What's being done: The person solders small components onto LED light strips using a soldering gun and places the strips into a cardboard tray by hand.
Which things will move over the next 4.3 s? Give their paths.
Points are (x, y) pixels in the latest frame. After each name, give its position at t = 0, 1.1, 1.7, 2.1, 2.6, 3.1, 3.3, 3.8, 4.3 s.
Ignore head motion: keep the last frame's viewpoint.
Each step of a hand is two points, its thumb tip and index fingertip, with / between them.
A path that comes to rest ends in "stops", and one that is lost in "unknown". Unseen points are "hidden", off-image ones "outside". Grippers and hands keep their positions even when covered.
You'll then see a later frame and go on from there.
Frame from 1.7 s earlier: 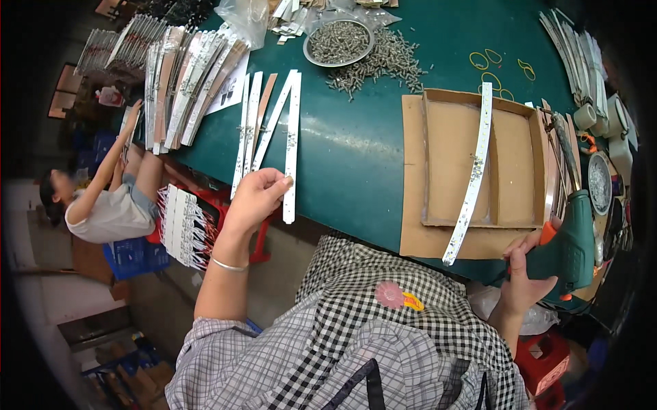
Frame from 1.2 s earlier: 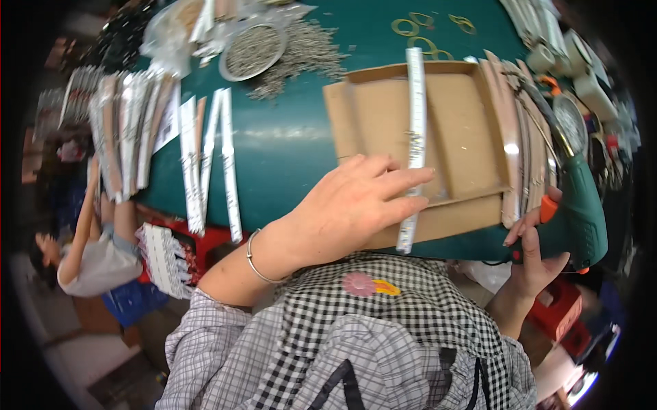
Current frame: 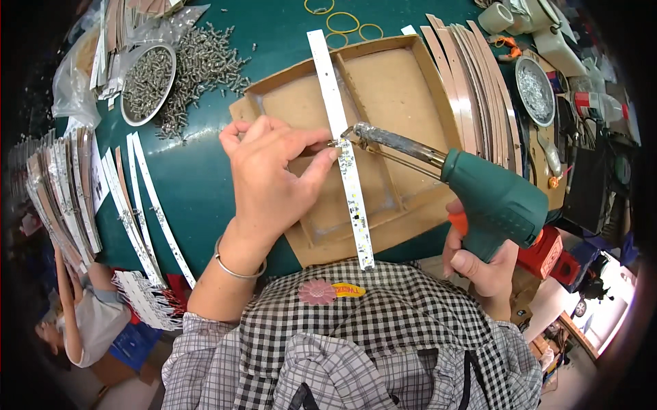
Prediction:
green soldering gun: (483, 190) (478, 182) (477, 180) (487, 175) (491, 171) (497, 172) (517, 168) (600, 180) (531, 156)
small metal spring: (334, 143) (330, 142) (326, 142) (326, 139) (326, 139) (329, 140) (324, 140) (317, 144) (319, 138)
left hand: (326, 152)/(324, 143) (319, 149)/(319, 144) (316, 147)/(316, 146) (315, 146)/(316, 142) (316, 147)/(317, 141) (317, 148)/(317, 143) (315, 150)/(314, 141) (294, 152)/(290, 140) (341, 230)/(362, 218)
right hand: (449, 261)/(457, 202) (446, 256)/(454, 196) (449, 254)/(454, 202) (455, 248)/(457, 196) (458, 244)/(460, 191) (462, 246)/(462, 189) (483, 240)/(478, 180) (578, 188)/(570, 155) (498, 177)/(527, 160)

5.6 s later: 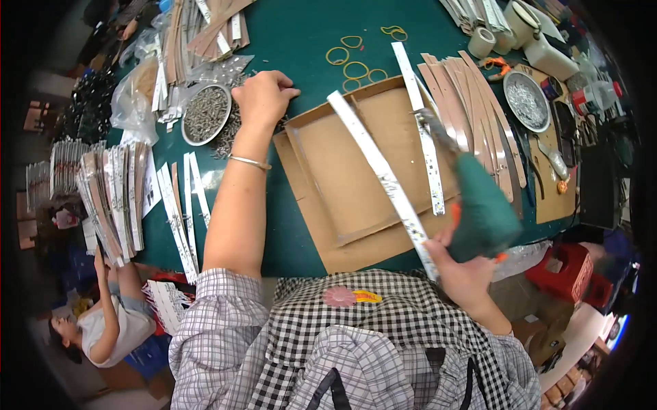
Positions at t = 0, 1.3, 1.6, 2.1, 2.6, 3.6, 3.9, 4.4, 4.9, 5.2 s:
green soldering gun: (480, 200) (505, 194) (502, 197) (500, 200) (500, 199) (503, 208) (488, 204) (488, 198) (497, 193) (493, 194)
left hand: (289, 91)/(283, 87) (359, 180)/(359, 174) (360, 183)/(361, 177) (360, 182)/(363, 175) (362, 183)/(365, 178) (361, 179)/(364, 174) stops
right hand: (429, 247)/(453, 208) (460, 253)/(481, 199) (460, 255)/(480, 203) (459, 257)/(479, 205) (460, 257)/(479, 205) (470, 268)/(475, 223) (462, 262)/(463, 228) (464, 257)/(466, 228) (477, 253)/(471, 214) (473, 253)/(467, 214)

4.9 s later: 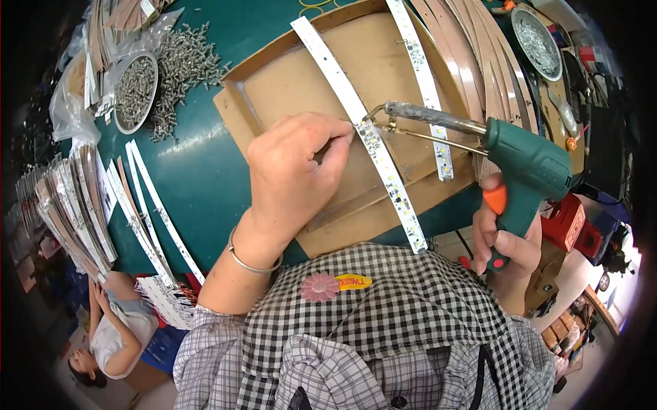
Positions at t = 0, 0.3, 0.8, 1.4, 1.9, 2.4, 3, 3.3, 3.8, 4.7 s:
green soldering gun: (521, 157) (516, 157) (541, 152) (607, 165) (543, 109) (506, 104) (555, 110) (575, 165) (484, 198) (535, 135)
white LED strip: (368, 133) (368, 133) (368, 133) (368, 133) (353, 129) (380, 73) (386, 71) stops
white LED strip: hidden hidden hidden hidden hidden hidden (490, 72) (457, 96) (366, 163) (369, 164)
small metal spring: (354, 126) (355, 125) (355, 124) (352, 126) (338, 126) (363, 58) hidden hidden hidden hidden
left hand: (339, 132)/(342, 128) (339, 132)/(342, 128) (338, 131)/(343, 126) (346, 188)/(363, 168) (383, 241)/(407, 223) (407, 168)/(422, 161) (211, 64)/(213, 57) (228, 69)/(221, 68) (215, 80)/(213, 73) (265, 106)/(263, 89)
right hand: (498, 235)/(485, 177) (493, 236)/(480, 177) (514, 229)/(498, 161) (553, 190)/(575, 147) (513, 140)/(543, 118) (480, 145)/(525, 108) (517, 145)/(540, 123) (497, 203)/(534, 155) (434, 240)/(457, 202) (463, 204)/(494, 141)

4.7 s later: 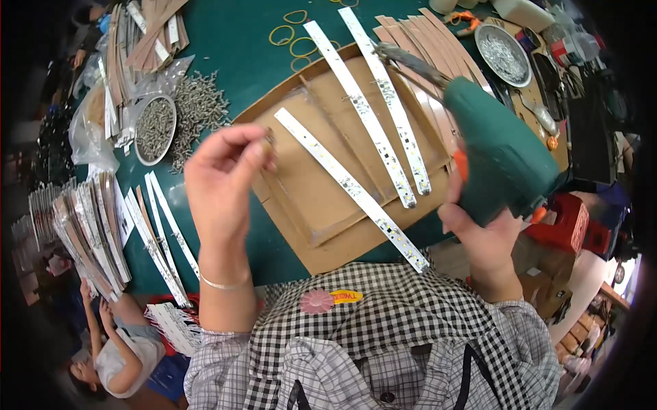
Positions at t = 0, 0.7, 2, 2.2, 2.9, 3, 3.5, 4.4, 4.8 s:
green soldering gun: (493, 138) (430, 141) (422, 150) (417, 155) (489, 170) (493, 170) (489, 177) (498, 189) (482, 191)
small metal spring: (269, 136) (380, 206) (378, 222) (375, 222) (335, 183) (336, 182) (339, 183) (344, 182) (344, 182)
left hand: (265, 146)/(262, 132) (378, 216)/(373, 188) (367, 235)/(366, 220) (364, 237)/(365, 227) (324, 188)/(327, 187) (325, 188)/(327, 187) (326, 190)/(330, 188) (332, 187)/(335, 190) (333, 188)/(337, 191)
right hand: (436, 211)/(457, 152) (390, 207)/(391, 189) (386, 218)/(389, 196) (388, 220)/(389, 197) (446, 239)/(456, 175) (450, 241)/(460, 177) (462, 249)/(467, 184) (472, 255)/(473, 194) (468, 258)/(463, 210)

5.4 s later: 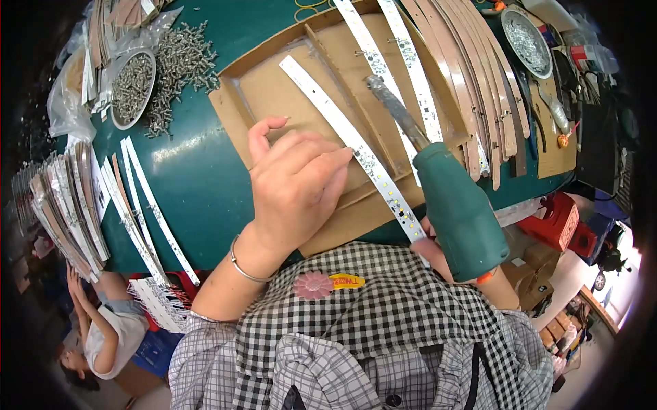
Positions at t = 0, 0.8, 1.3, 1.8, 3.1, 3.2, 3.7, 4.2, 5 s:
green soldering gun: (455, 203) (510, 199) (510, 178) (510, 168) (486, 201) (487, 201) (525, 188) (507, 192) (518, 189)
right hand: (418, 243)/(427, 205) (450, 252)/(460, 181) (488, 255)/(485, 194) (492, 249)/(484, 206) (425, 237)/(430, 190) (426, 238)/(430, 190) (487, 256)/(490, 190) (476, 267)/(478, 206) (488, 260)/(488, 198)

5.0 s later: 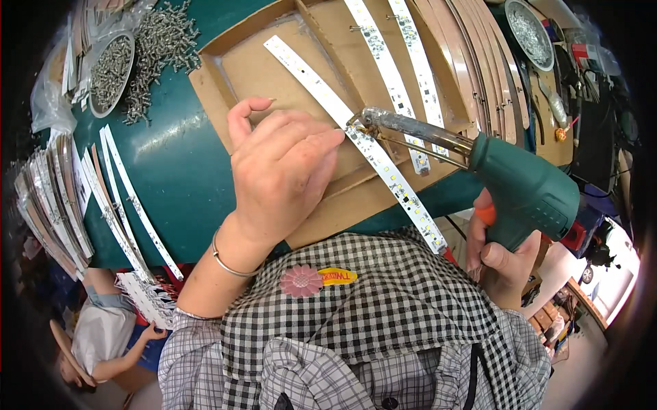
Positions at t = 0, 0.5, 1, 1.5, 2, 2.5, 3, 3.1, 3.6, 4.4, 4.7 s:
green soldering gun: (518, 179) (517, 178) (582, 154) (600, 128) (493, 208) (557, 167) (488, 120) (507, 131) (477, 110) (478, 199) (488, 202)
white LED strip: (361, 138) (361, 138) (361, 138) (361, 138) (359, 135) (430, 71) (419, 55) stops
small metal spring: hidden hidden hidden hidden (284, 143) hidden hidden hidden hidden (247, 122) (300, 159)
left hand: (327, 142)/(336, 138) (327, 142)/(337, 138) (325, 140)/(337, 139) (324, 138)/(334, 136) (267, 135)/(266, 121) (278, 146)/(274, 131) (276, 140)/(274, 133) (276, 137)/(273, 133) (278, 130)/(281, 129) (247, 135)/(241, 120) (291, 168)/(281, 148)
right hand: (487, 253)/(486, 187) (480, 256)/(481, 186) (551, 218)/(537, 146) (571, 128)/(576, 115) (437, 222)/(455, 189) (465, 182)/(514, 139) (446, 148)/(477, 127) (463, 150)/(498, 130) (467, 149)/(503, 115) (408, 231)/(419, 208) (420, 212)/(435, 195)

